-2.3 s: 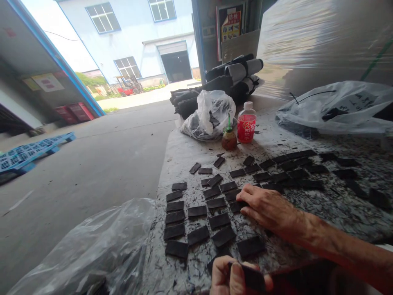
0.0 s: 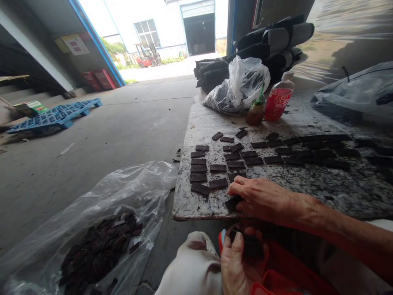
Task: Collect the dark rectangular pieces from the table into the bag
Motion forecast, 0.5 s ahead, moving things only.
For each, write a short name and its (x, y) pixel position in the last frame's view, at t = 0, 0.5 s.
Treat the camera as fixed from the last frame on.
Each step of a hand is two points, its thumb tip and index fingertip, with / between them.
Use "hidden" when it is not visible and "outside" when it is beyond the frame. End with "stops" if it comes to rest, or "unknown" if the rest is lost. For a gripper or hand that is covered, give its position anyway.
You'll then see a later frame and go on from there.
left hand: (239, 229)/(233, 228) (223, 233)/(229, 225)
right hand: (242, 204)/(235, 200) (242, 208)/(241, 205)

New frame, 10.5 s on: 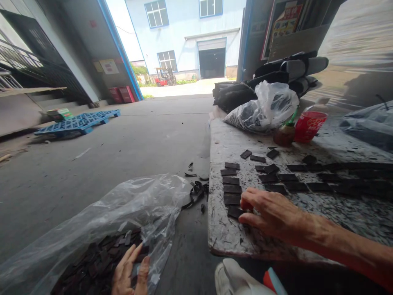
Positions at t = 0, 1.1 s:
left hand: (144, 257)/(141, 247) (226, 211)/(235, 210)

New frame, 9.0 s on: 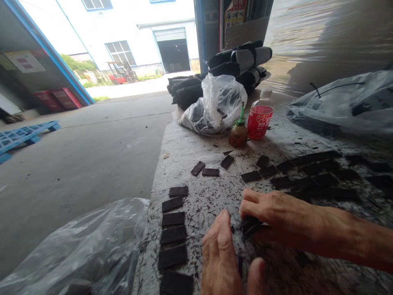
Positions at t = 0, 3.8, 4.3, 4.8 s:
dark rectangular piece: (227, 161) (226, 159) (206, 172) (206, 172)
left hand: (243, 253)/(224, 218) (164, 205)/(169, 190) unknown
right hand: (259, 232)/(252, 228) (231, 161)/(230, 159) (211, 175)/(212, 173) (211, 178)/(211, 173)

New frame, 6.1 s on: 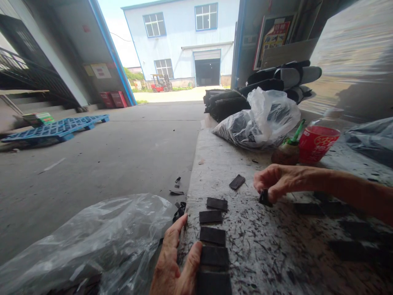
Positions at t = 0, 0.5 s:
dark rectangular piece: (265, 197) (279, 184)
dark rectangular piece: (265, 199) (280, 187)
left hand: (192, 236)/(185, 217) (219, 189)/(217, 185)
right hand: (266, 199)/(263, 192) (275, 189)/(274, 187)

